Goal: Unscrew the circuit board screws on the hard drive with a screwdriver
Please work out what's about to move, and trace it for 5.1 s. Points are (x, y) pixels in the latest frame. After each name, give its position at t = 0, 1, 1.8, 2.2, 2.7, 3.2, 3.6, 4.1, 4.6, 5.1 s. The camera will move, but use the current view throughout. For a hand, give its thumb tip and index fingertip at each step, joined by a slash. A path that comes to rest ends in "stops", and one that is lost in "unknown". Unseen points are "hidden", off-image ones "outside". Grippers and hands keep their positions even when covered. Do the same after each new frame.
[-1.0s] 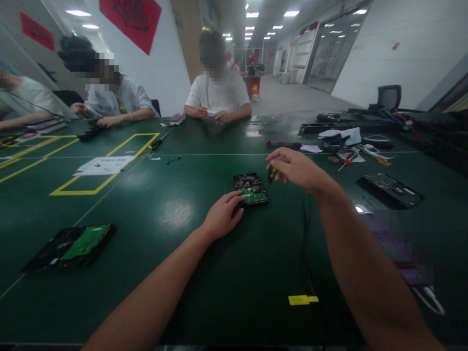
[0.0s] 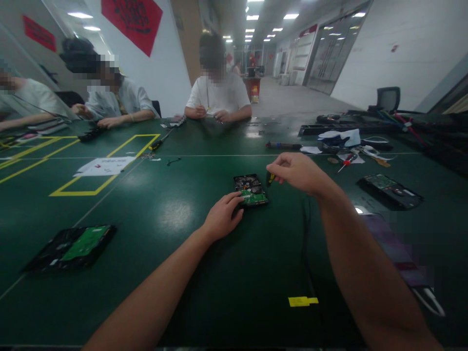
right hand: (268, 167)/(273, 172) (270, 163)/(266, 166) (275, 161)/(267, 163) (273, 164)/(275, 165) (273, 166)/(271, 164) (272, 166)/(269, 162) (274, 166)/(268, 165) (272, 166)/(270, 164) (274, 166)/(275, 164) (276, 164)/(275, 164)

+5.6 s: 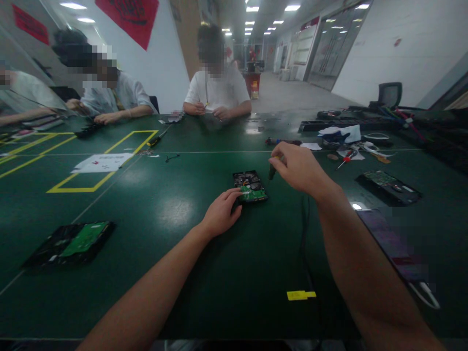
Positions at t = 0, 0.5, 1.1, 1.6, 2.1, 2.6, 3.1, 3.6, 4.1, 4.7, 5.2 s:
right hand: (273, 159)/(272, 160) (274, 159)/(267, 154) (269, 162)/(267, 159) (271, 163)/(265, 155) (271, 163)/(270, 167) (270, 170)/(268, 164) stops

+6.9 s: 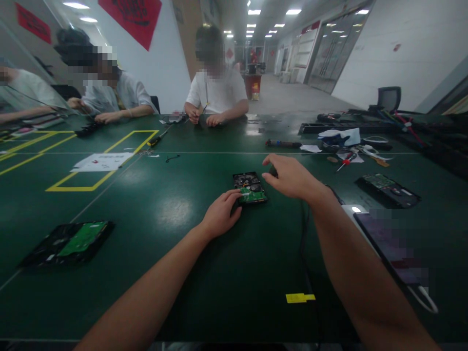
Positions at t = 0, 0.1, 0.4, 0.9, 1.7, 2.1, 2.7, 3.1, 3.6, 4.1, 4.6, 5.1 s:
right hand: (267, 175)/(262, 166) (270, 178)/(260, 166) (269, 176)/(262, 166) (272, 176)/(264, 165) (270, 177)/(264, 166) (269, 175)/(265, 165) (269, 174)/(265, 164) (270, 175)/(266, 162) (268, 174)/(268, 162) (266, 174)/(266, 159) stops

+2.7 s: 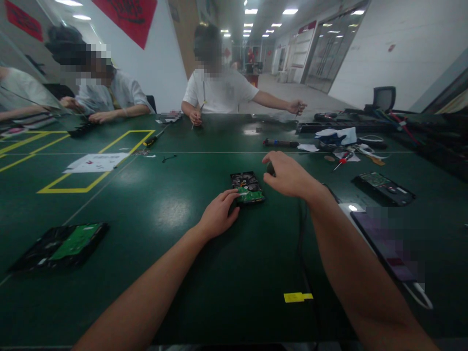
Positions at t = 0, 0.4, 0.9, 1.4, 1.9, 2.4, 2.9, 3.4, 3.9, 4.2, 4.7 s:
right hand: (267, 173)/(263, 164) (268, 174)/(264, 162) (266, 173)/(266, 161) (264, 173)/(264, 158) (265, 173)/(263, 159) (267, 174)/(263, 156) (268, 173)/(264, 154) (265, 173)/(262, 157) (267, 174)/(262, 153) (267, 172)/(265, 154) (268, 174)/(263, 157)

